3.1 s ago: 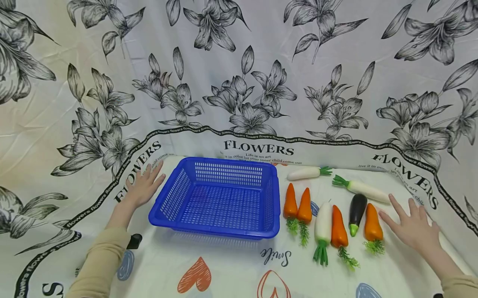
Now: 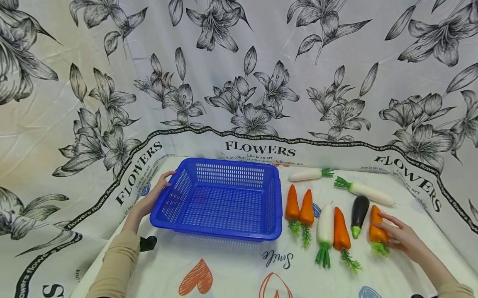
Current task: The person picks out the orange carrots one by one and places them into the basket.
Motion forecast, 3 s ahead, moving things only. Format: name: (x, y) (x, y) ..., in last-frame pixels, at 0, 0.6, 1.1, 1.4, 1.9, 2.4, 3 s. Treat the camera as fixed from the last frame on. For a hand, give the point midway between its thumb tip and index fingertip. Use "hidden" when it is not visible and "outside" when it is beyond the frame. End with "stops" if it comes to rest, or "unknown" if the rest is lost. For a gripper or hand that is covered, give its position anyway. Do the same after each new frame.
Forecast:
orange carrot with green leaves: (377, 227) (377, 221) (370, 213) (362, 210) (345, 206) (331, 202) (321, 200)
right hand: (375, 217) (377, 214) (371, 207) (363, 203) (346, 198) (332, 194) (320, 193)

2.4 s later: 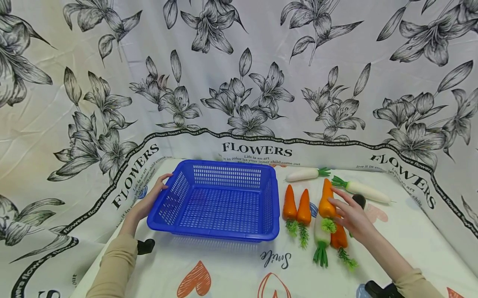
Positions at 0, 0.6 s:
orange carrot with green leaves: (327, 201) (317, 199)
right hand: (328, 193) (317, 192)

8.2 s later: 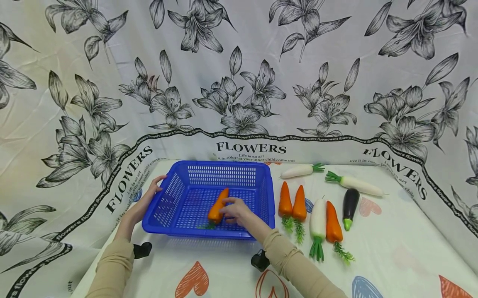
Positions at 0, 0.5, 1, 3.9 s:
right hand: (215, 207) (217, 205) (215, 201) (276, 201)

